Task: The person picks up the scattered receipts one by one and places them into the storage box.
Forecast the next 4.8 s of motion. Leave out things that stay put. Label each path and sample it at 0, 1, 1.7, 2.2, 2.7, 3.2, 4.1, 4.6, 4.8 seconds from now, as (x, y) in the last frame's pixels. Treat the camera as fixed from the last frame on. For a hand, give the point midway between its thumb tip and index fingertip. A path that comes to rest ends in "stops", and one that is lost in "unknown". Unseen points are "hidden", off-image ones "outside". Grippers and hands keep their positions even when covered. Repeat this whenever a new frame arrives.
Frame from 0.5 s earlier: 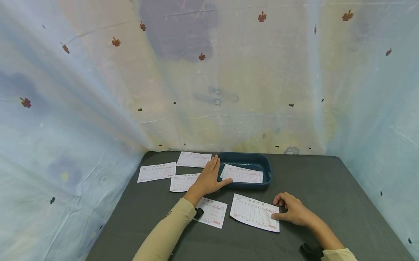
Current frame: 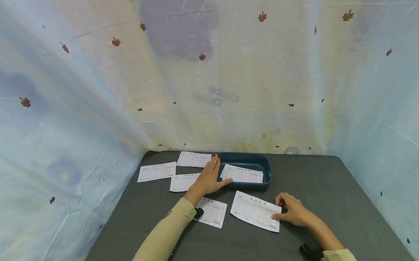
white printed paper receipt: (256, 211) (258, 209) (262, 199) (264, 191) (265, 177) (258, 169) (250, 165) (248, 168) (247, 169)
right hand: (272, 213) (275, 205) (280, 196) (284, 189) (284, 180) (278, 170) (268, 164) (264, 166) (263, 167)

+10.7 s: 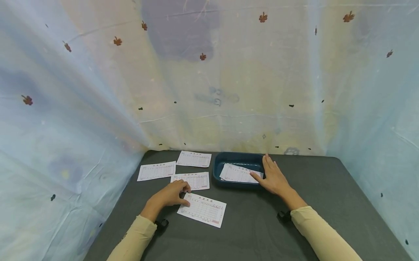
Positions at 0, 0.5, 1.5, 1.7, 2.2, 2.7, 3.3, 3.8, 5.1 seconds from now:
white printed paper receipt: (202, 210) (203, 209) (206, 206) (204, 203) (205, 196) (205, 178) (212, 169) (219, 165) (239, 169)
left hand: (186, 201) (185, 202) (190, 190) (190, 185) (188, 178) (183, 166) (190, 159) (198, 157) (221, 158)

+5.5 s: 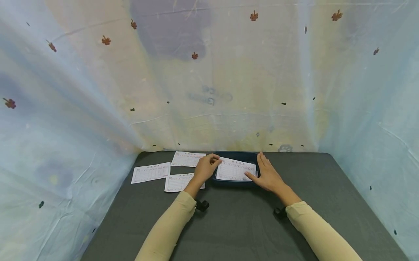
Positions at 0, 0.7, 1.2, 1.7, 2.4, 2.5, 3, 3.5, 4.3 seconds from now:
left hand: (219, 160) (214, 161) (201, 164) (186, 169) (167, 179) (166, 180) (168, 180) (172, 179) (170, 176)

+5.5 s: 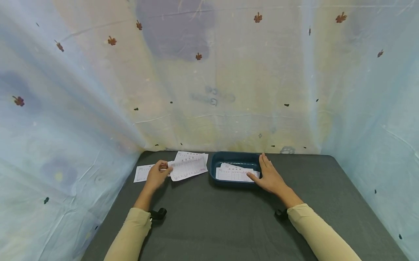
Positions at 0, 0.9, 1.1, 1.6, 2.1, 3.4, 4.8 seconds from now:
white printed paper receipt: (188, 168) (193, 156) (198, 156) (208, 157) (220, 159) (233, 168) (235, 175)
left hand: (167, 168) (172, 158) (177, 158) (189, 158) (200, 159) (216, 161) (194, 162)

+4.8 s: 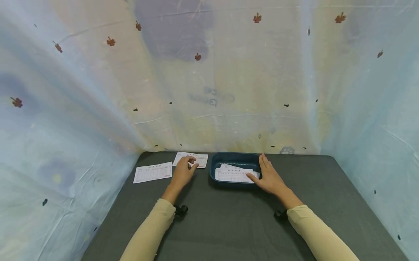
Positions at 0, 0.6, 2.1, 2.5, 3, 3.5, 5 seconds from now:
left hand: (194, 163) (172, 166) (138, 175) (138, 176) (138, 177) (137, 174) (135, 169)

